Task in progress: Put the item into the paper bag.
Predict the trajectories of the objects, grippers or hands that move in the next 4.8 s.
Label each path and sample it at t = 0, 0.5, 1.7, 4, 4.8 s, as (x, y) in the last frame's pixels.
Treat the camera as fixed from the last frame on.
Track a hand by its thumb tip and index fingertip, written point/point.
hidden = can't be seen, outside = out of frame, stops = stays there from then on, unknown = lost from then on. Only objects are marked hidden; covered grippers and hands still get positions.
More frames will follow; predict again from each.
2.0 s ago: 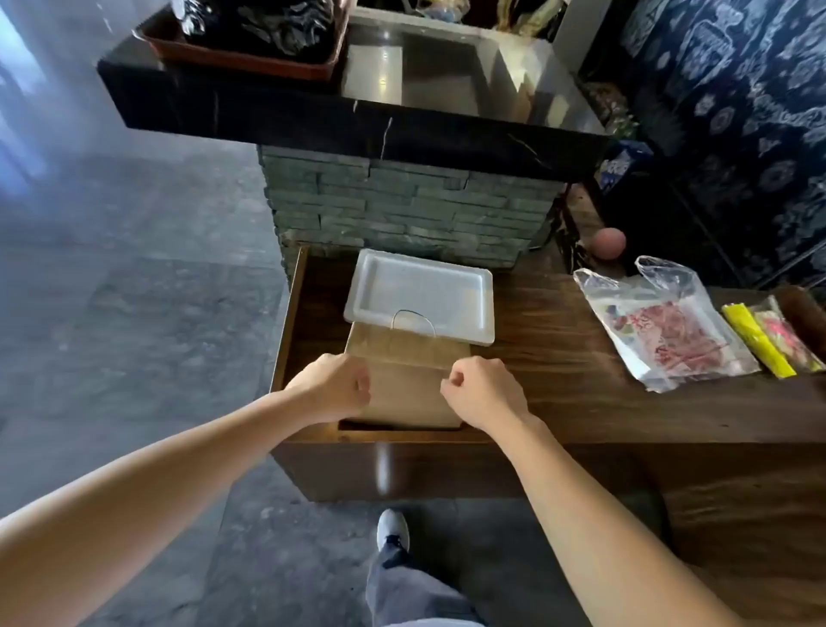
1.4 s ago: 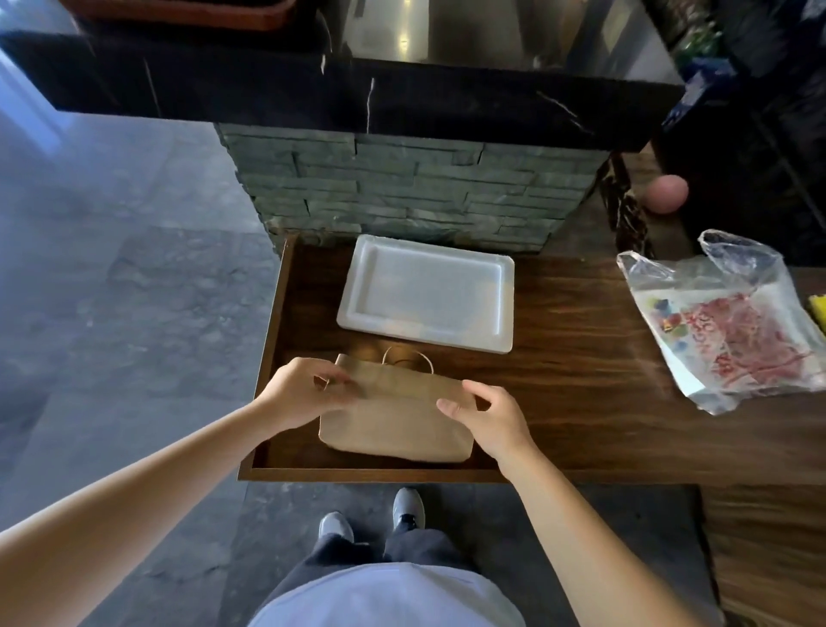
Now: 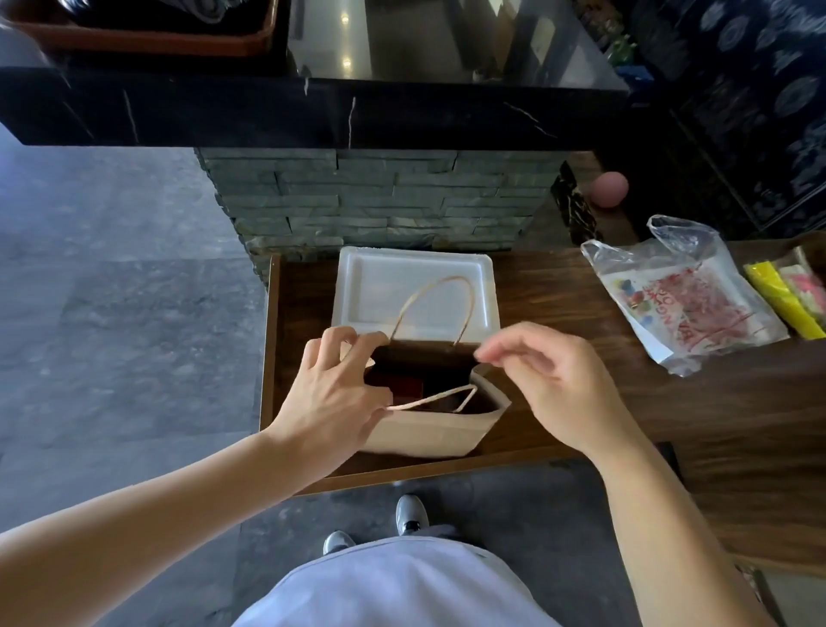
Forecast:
brown paper bag: (426, 402) (408, 402) (398, 406) (436, 372) (436, 372)
red box with barcode: (398, 388) (398, 388) (374, 397) (504, 315) (516, 296)
left hand: (379, 420)/(378, 411) (342, 495)/(365, 496) (384, 483)/(373, 476) (402, 400)/(388, 404) (422, 400)/(400, 400)
right hand: (503, 355)/(476, 353) (426, 414)/(402, 367) (380, 403)/(378, 393) (455, 382)/(475, 333) (470, 373)/(485, 327)

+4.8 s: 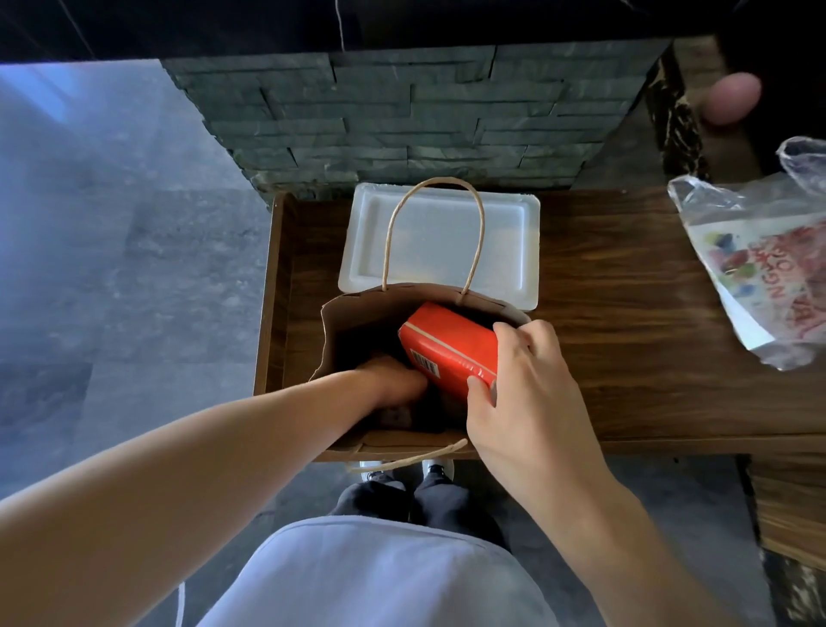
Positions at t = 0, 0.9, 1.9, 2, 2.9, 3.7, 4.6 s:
brown paper bag: (413, 368) (413, 368) (413, 368) (413, 368) (413, 368) (413, 368) (402, 395)
red box with barcode: (452, 349) (462, 361) (438, 371) (434, 377) (380, 378) (408, 384) (347, 393)
red box with barcode: (398, 414) (411, 392) hidden hidden hidden hidden hidden
left hand: (424, 379)/(402, 373) (400, 387)/(391, 384) unknown
right hand: (462, 374)/(491, 313) (474, 387)/(504, 322) (455, 378)/(472, 330) (450, 380)/(466, 331) (407, 358)/(417, 359) (509, 371)/(483, 373) (446, 374)/(451, 370)

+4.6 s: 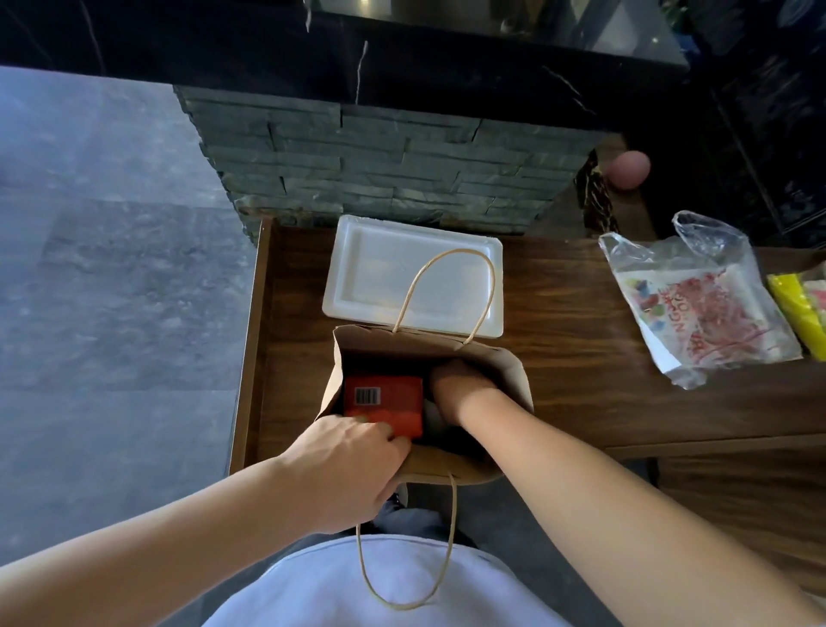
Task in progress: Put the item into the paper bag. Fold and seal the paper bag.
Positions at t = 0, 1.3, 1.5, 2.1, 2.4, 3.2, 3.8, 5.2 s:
brown paper bag: (423, 403) (433, 393) (413, 387) (410, 402) (413, 398) (401, 397) (394, 407) (389, 407)
small cylindrical container with tan lid: (436, 416) (460, 416) (460, 416) (460, 416) hidden hidden hidden hidden
left hand: (405, 467)/(407, 449) (420, 443)/(406, 444) (325, 381)/(312, 390) (345, 452)/(358, 387) (342, 391)/(336, 348) (375, 349)/(343, 372) (377, 417)/(378, 379) (342, 421)/(344, 367)
right hand: (436, 391)/(437, 388) (571, 462)/(548, 418) (507, 498)/(510, 441) (455, 457)/(461, 412) (469, 422)/(483, 391) (469, 383)/(459, 404) (396, 440)/(406, 386) (431, 419)/(441, 376)

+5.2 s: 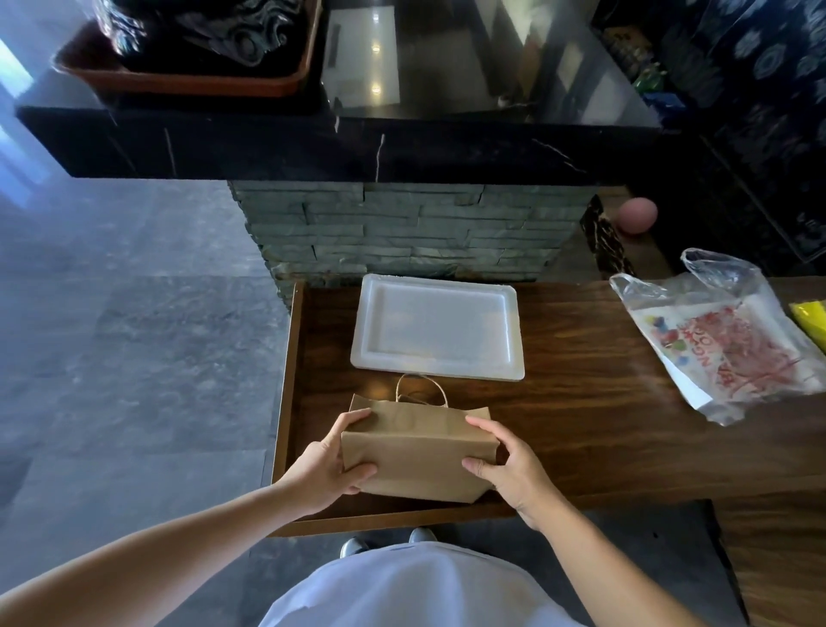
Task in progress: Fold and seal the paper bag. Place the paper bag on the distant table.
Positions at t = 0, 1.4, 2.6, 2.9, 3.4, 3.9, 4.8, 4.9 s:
brown paper bag: (418, 450) outside hidden hidden hidden hidden hidden hidden
left hand: (373, 466)/(374, 412) outside unknown
right hand: (459, 461)/(465, 417) outside unknown

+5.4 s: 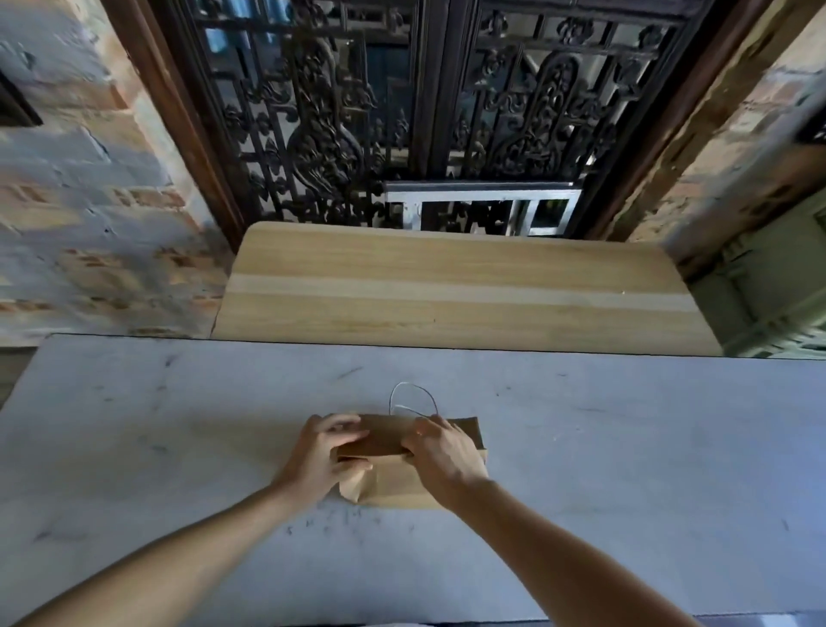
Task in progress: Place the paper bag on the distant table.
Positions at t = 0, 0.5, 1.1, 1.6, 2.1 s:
brown paper bag: (407, 463) (411, 461) (412, 462) (407, 477) (408, 489)
left hand: (368, 471)/(365, 436) (363, 457)/(356, 455) (359, 476)/(360, 441) (352, 461)/(361, 438) (360, 477)/(361, 449)
right hand: (411, 449)/(410, 452) (460, 450)/(470, 454) (463, 448)/(460, 451) (473, 458)/(465, 453) (474, 486)/(451, 448)

